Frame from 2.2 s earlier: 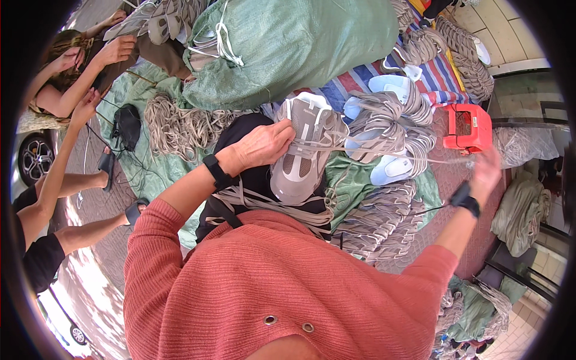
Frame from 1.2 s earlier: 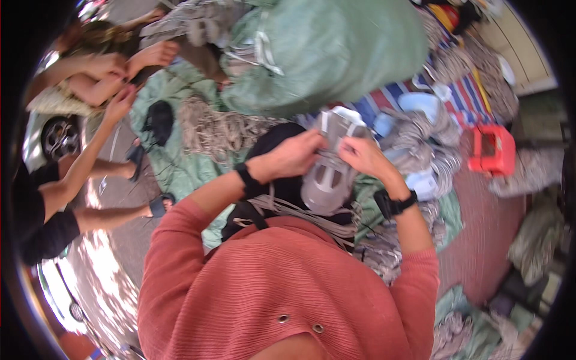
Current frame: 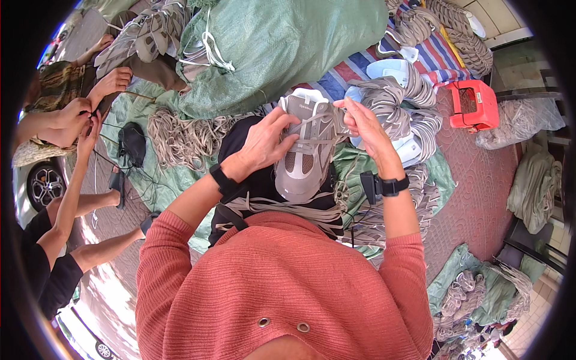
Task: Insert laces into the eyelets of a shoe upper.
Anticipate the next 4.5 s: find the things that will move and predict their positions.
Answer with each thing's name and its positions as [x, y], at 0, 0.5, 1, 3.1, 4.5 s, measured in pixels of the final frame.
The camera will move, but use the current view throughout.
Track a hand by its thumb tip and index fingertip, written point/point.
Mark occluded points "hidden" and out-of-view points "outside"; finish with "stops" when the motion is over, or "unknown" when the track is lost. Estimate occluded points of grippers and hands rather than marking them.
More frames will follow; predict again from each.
left hand: [292, 136]/[295, 123] [309, 138]/[303, 129] [165, 98]/[157, 97] [78, 29]/[87, 20] [271, 81]/[279, 75]
right hand: [346, 105]/[336, 108] [327, 134]/[327, 129] [322, 147]/[326, 145] [322, 141]/[324, 132] [322, 149]/[324, 146]

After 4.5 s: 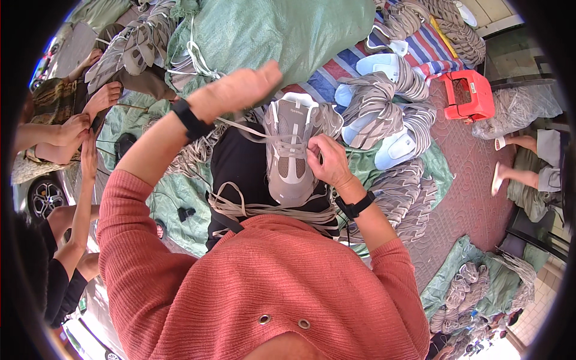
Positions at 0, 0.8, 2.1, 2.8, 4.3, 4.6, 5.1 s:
grey shoe upper: [292, 151] [292, 151] [293, 150] [312, 158] [312, 161] [309, 159] [310, 156]
grey flat shoelace: [286, 142] [285, 140] [292, 141] [313, 155] [296, 137] [298, 139] [305, 141]
left hand: [255, 88]/[263, 80] [265, 101]/[268, 96] [272, 123]/[270, 132] [91, 115]/[91, 112] [269, 129]/[265, 131] [294, 138]/[296, 132] [290, 139]/[289, 135]
right hand: [311, 152]/[313, 148] [308, 135]/[307, 134] [497, 144]/[495, 137] [498, 198]/[495, 193] [308, 137]/[308, 139] [299, 133]/[303, 138] [324, 137]/[326, 137]

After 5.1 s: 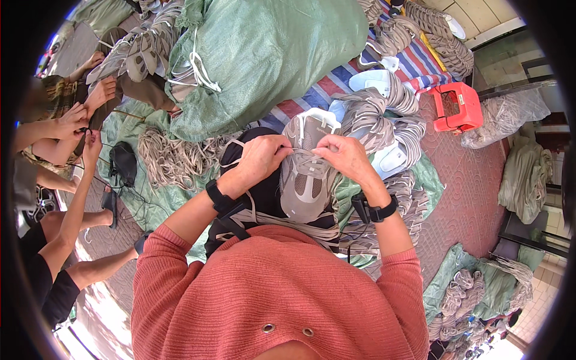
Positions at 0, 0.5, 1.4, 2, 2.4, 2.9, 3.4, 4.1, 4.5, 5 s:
grey flat shoelace: [303, 153] [301, 153] [294, 144] [314, 150] [305, 154] [316, 158] [298, 153] [317, 161] [318, 161] [306, 151]
left hand: [288, 151]/[287, 148] [289, 154]/[287, 152] [283, 147]/[280, 145] [274, 141]/[276, 135] [297, 149]/[304, 143] [305, 131]/[307, 130] [214, 138]/[201, 144] [308, 155]/[313, 150] [311, 158]/[317, 154] [219, 17]/[216, 15]
right hand: [321, 149]/[323, 149] [308, 145]/[310, 140] [296, 148]/[300, 147] [457, 124]/[452, 109] [508, 183]/[509, 172] [370, 147]/[367, 133] [328, 155]/[327, 163] [328, 163]/[322, 165] [326, 160]/[322, 160] [327, 153]/[329, 141]

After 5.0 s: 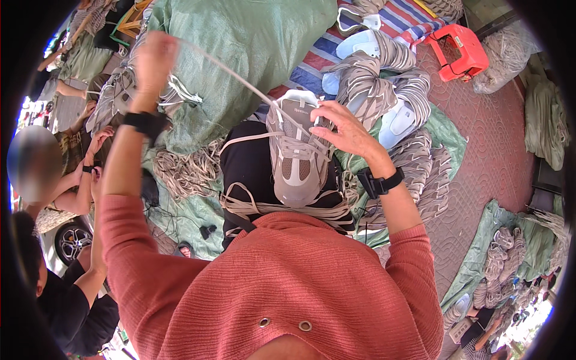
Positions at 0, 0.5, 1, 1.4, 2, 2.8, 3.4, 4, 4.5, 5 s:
grey flat shoelace: [295, 135] [292, 134] [275, 125] [286, 146] [302, 133] [288, 136] [289, 137] [297, 122] [308, 130] [305, 134]
right hand: [315, 132]/[315, 119] [314, 131]/[318, 122] [276, 146]/[275, 140] [434, 128]/[425, 112] [471, 174]/[468, 170] [296, 118]/[291, 116] [293, 133]/[288, 128] [364, 80]/[355, 83] [508, 109]/[508, 109] [347, 97]/[337, 95]

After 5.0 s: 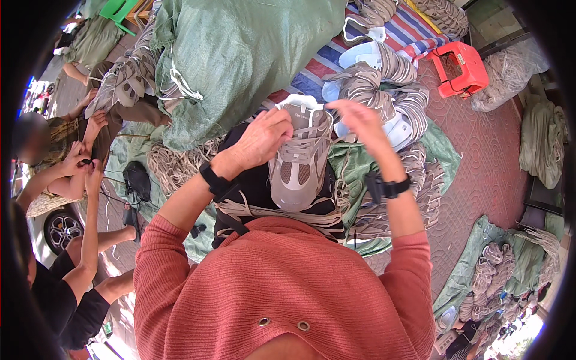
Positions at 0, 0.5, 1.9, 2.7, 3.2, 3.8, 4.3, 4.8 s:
grey flat shoelace: [304, 140] [296, 140] [295, 140] [303, 141] [301, 137] [293, 133] [288, 135] [294, 135]
left hand: [286, 140]/[288, 134] [279, 140]/[280, 134] [267, 124]/[261, 125] [300, 137]/[307, 133] [224, 39]/[219, 36] [112, 19]/[118, 18] [141, 20]/[146, 19] [123, 41]/[125, 41]
right hand: [349, 107]/[340, 104] [302, 134]/[307, 132] [316, 135]/[317, 134] [313, 137]/[319, 113] [318, 134]/[321, 125] [313, 140]/[313, 134] [312, 158]/[312, 155] [318, 144]/[322, 133]

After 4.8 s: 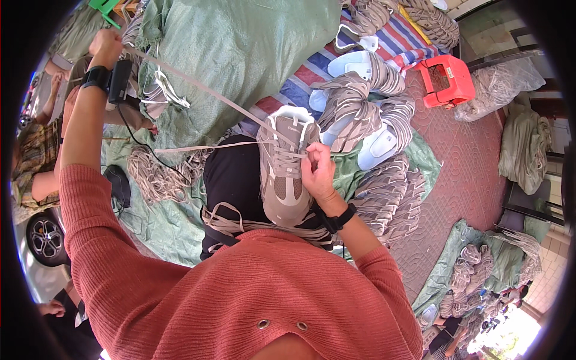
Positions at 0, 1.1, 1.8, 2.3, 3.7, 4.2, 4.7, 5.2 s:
grey flat shoelace: [284, 148] [287, 159] [278, 159] [273, 176] [279, 161] [294, 149] [295, 160] [295, 157]
left hand: [108, 35]/[110, 35] [275, 133]/[274, 126] [260, 139]/[249, 151] [53, 121]/[66, 134] [234, 142]/[234, 139] [269, 151]/[276, 146] [290, 146]/[291, 137] [292, 146]/[292, 141]
right hand: [308, 157]/[312, 147] [315, 125]/[317, 131] [283, 150]/[290, 147] [280, 157]/[289, 150] [353, 123]/[351, 121] [448, 189]/[444, 185] [299, 119]/[298, 114] [310, 146]/[310, 141]

